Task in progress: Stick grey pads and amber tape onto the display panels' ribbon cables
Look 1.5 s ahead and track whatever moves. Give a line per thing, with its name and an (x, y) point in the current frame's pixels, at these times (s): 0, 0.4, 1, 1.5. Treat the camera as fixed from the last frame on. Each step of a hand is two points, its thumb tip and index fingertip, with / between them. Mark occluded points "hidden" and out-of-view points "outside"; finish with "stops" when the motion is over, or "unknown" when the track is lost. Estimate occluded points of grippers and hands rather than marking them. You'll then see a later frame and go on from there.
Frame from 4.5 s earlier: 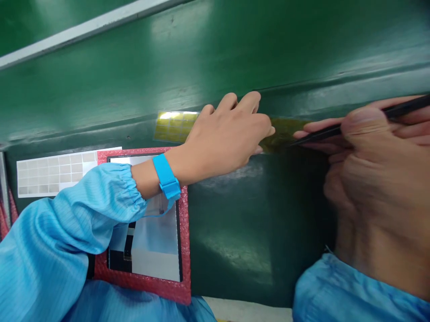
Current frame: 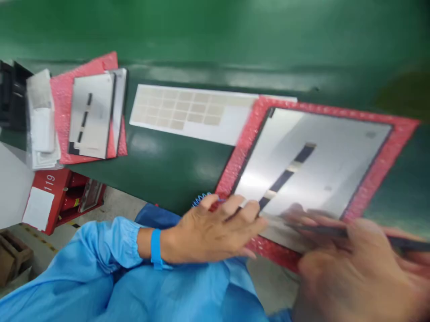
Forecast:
black tweezers: (363, 237) (315, 171) (259, 93) (262, 92)
left hand: (251, 254)/(258, 223) (204, 133)/(208, 118) (208, 134)/(211, 116) (206, 135)/(211, 115)

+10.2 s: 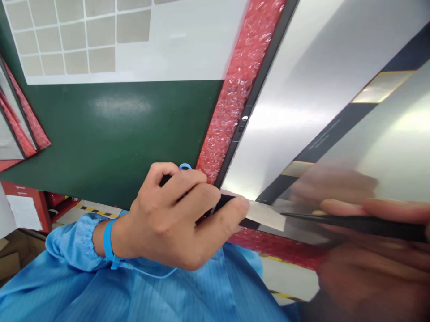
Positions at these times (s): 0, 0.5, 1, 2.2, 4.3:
grey adhesive pad: (262, 214) (260, 213) (261, 208) (228, 215) hidden
left hand: (220, 207)/(242, 204) (224, 209)/(243, 203) (222, 216)/(237, 204) (214, 249)/(205, 196) unknown

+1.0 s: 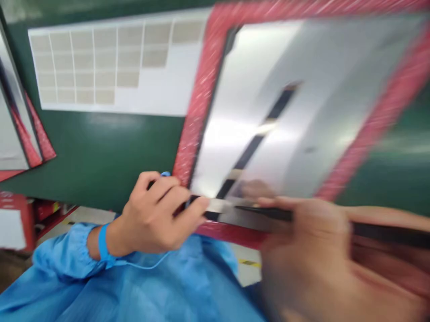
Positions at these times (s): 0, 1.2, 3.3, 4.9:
black tweezers: hidden (317, 228) outside hidden
display panel on pink bubble wrap: hidden hidden outside (236, 168)
grey adhesive pad: (215, 206) (196, 213) hidden hidden
left hand: (192, 215)/(200, 204) (189, 243)/(180, 200) outside (193, 171)/(179, 161)

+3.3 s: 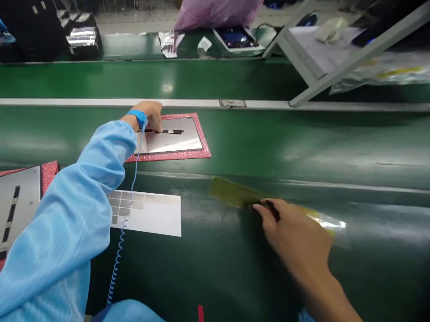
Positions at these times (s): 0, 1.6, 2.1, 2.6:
black tweezers: (270, 208) (321, 244) (293, 195) (308, 200)
display panel on pink bubble wrap: (168, 136) (200, 268) (208, 271) (208, 271)
left hand: (157, 134)/(156, 124) (178, 269)/(169, 260) (251, 203)/(245, 200) unknown
right hand: (256, 204)/(261, 203) (296, 239)/(287, 232) (275, 195)/(278, 191) (281, 201)/(281, 199)

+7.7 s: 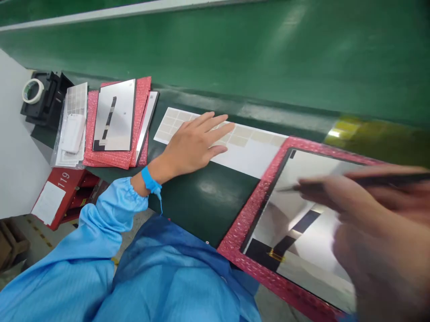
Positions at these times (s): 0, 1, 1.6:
black tweezers: (359, 182) (274, 128) (268, 128)
grey adhesive pad: (238, 140) (238, 140) (218, 147)
right hand: (305, 184)/(330, 178) (248, 133)/(261, 132) (248, 133)/(264, 132)

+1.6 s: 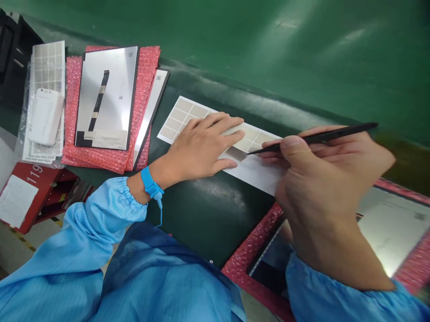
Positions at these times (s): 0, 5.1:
black tweezers: (312, 139) outside
grey adhesive pad: (236, 154) (294, 275)
left hand: (229, 163)/(242, 139) (294, 302)/(297, 273)
right hand: (285, 141)/(301, 141) (407, 294)/(420, 300)

